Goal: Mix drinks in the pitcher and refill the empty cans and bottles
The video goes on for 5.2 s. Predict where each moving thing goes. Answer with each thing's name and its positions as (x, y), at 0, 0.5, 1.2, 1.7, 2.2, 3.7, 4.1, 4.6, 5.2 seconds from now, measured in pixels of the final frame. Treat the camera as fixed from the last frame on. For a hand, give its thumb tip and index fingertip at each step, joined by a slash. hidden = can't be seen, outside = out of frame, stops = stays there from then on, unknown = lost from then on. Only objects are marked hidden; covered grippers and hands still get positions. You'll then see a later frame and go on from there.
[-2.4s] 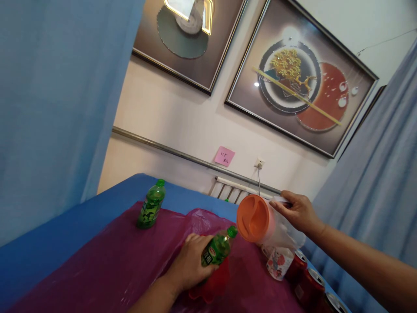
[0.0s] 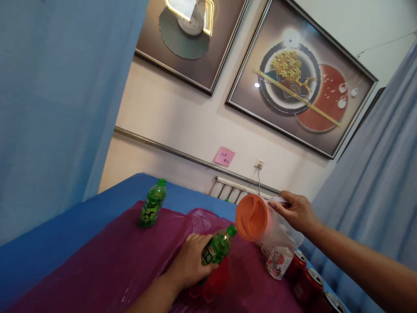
right hand: (270, 201)/(286, 210) (269, 201)/(285, 209) (269, 201)/(285, 209) (269, 201)/(285, 209) (268, 201)/(286, 209) (269, 201)/(286, 209) (269, 201)/(286, 210) (270, 202)/(287, 211) (280, 202)/(287, 217)

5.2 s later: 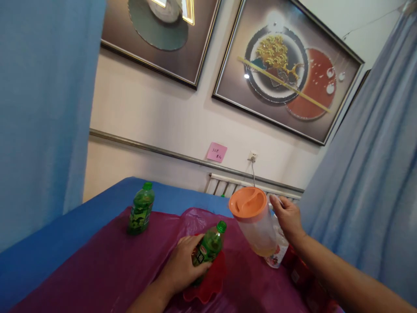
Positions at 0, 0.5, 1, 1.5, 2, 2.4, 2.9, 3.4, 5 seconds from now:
clear pitcher with orange lid: (255, 221) (242, 228) (247, 229) stops
green plastic bottle: (208, 250) (204, 248) (200, 246) (200, 244) (206, 247) (204, 247) (260, 253) (292, 261) (291, 266)
left hand: (205, 265)/(209, 238) (205, 256)/(203, 234) (203, 253)/(197, 233) (206, 252)/(199, 231) (210, 260)/(206, 235) (207, 259)/(206, 234) (208, 252)/(207, 231) (202, 247)/(201, 233) (159, 215)/(154, 212)
right hand: (270, 197)/(278, 211) (264, 219)/(261, 231) (271, 231)/(265, 236) (247, 289)/(245, 288) (214, 264)/(221, 231) (206, 260)/(215, 234) (261, 260)/(267, 240) (288, 256)/(299, 255) (211, 301)/(203, 302)

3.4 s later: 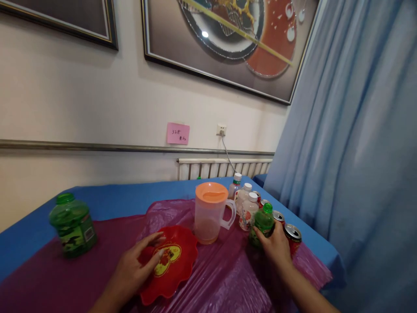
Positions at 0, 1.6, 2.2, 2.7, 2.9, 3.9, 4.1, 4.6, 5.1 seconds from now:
clear pitcher with orange lid: (210, 212) (210, 212) (210, 212) (210, 212) (210, 212) (214, 212) (214, 203) (204, 196) (198, 197)
green plastic bottle: (73, 226) (73, 226) (106, 223) (134, 220) (159, 234) (167, 244) (167, 244) (169, 244) (169, 248)
left hand: (161, 251)/(161, 234) (85, 240)/(82, 236) unknown
right hand: (255, 225)/(267, 219) (175, 303)/(166, 308) (201, 305)/(191, 303) (237, 266)/(236, 253) (234, 230)/(237, 218) (231, 176)/(239, 191) (222, 168)/(234, 181) (204, 166)/(224, 171) (194, 170)/(216, 171)

